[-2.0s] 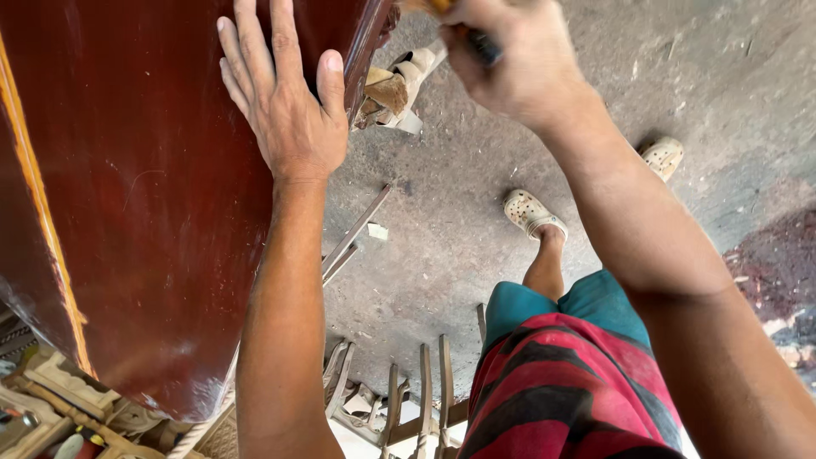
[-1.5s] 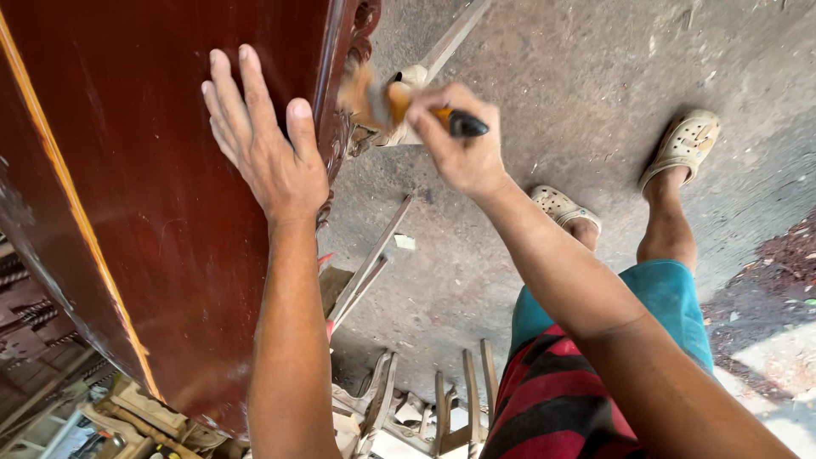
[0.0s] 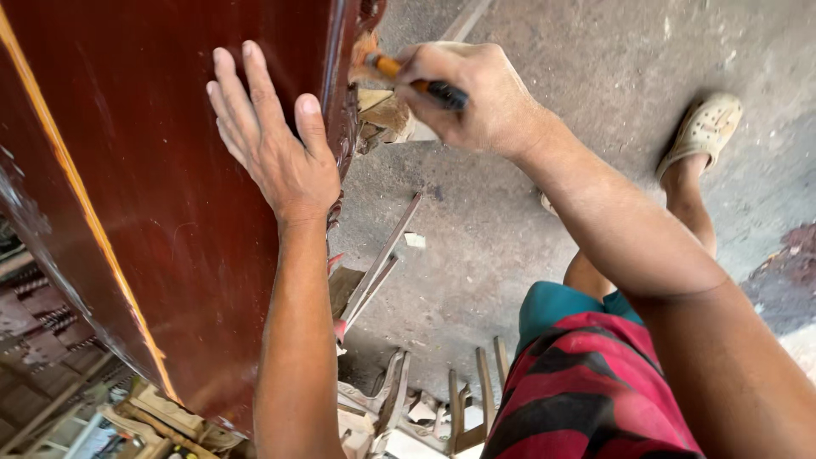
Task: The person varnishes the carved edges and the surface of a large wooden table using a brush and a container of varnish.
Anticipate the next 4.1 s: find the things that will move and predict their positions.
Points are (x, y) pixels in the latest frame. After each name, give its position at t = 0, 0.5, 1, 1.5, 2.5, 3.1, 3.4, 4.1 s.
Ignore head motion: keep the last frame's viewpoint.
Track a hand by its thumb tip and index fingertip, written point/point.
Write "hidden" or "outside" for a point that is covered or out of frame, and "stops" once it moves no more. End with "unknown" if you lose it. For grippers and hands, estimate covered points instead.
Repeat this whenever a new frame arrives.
paintbrush with orange and black handle: (398, 71) (410, 61) (410, 80) (421, 60) (366, 246) (413, 88) (426, 16) (413, 6)
left hand: (308, 95)/(251, 53) (313, 94)/(257, 51) (310, 97)/(255, 50) (306, 99)/(252, 55) (259, 120)/(257, 64) (276, 108)/(258, 61) (278, 110)/(252, 65) (285, 93)/(242, 54)
right hand: (407, 99)/(414, 87) (404, 55)/(417, 54) (411, 67)/(426, 68) (415, 94)/(425, 94) (377, 250)/(365, 251) (423, 106)/(421, 109) (443, 53)/(436, 46) (423, 60)/(423, 36)

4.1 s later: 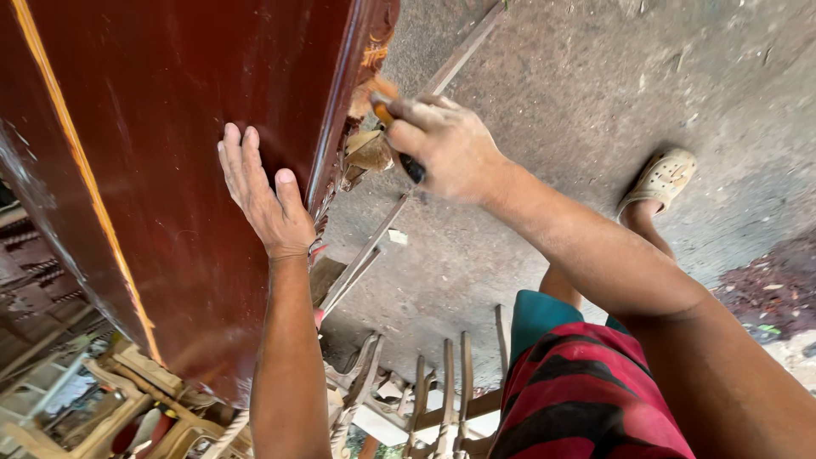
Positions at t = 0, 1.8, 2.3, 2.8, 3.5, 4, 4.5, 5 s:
paintbrush with orange and black handle: (386, 117) (367, 215) (456, 274) (399, 297) hidden outside outside hidden
right hand: (392, 155)/(392, 141) (370, 222)/(370, 214) (456, 275)/(451, 272) (400, 296)/(400, 295) unknown

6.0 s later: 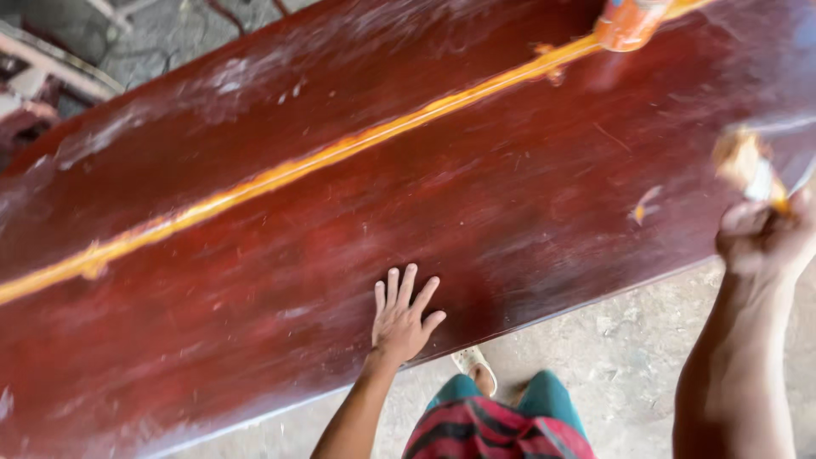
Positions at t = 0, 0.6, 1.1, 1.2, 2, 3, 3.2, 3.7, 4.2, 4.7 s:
paintbrush with orange and black handle: (769, 191) (566, 419) (473, 359) (476, 360) (452, 355) (500, 365) (475, 353) (488, 371) (479, 355) (483, 358)
left hand: (444, 312)/(434, 274) (436, 291)/(427, 258) (433, 288)/(420, 254) stops
right hand: (797, 187)/(768, 176) (584, 424)/(575, 418) (481, 363)/(478, 359) (481, 362)/(478, 359) (438, 373)/(449, 356) (496, 376)/(500, 370) (481, 361)/(483, 357) (480, 378)/(489, 377) (483, 362)/(481, 360) (486, 359)/(484, 360)

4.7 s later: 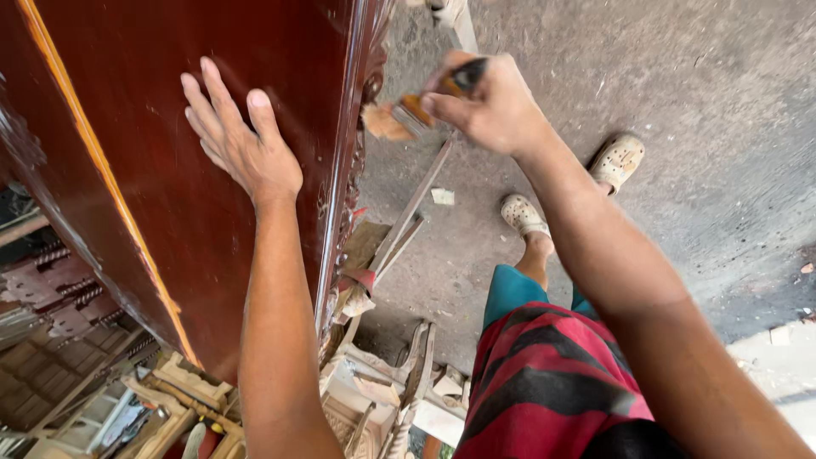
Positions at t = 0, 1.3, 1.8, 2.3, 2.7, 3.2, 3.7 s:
paintbrush with orange and black handle: (423, 105) (386, 226) (381, 223) (403, 200) (399, 232) (372, 251) (374, 245)
left hand: (257, 97)/(206, 69) (310, 214)/(274, 176) (312, 211)/(275, 177) (312, 218)/(276, 183) (313, 214)/(276, 178) stops
right hand: (425, 102)/(432, 104) (388, 234)/(387, 233) (386, 231)/(388, 227) (400, 218)/(402, 206) (403, 242)/(404, 233) (378, 259)/(379, 253) (379, 260)/(378, 254)

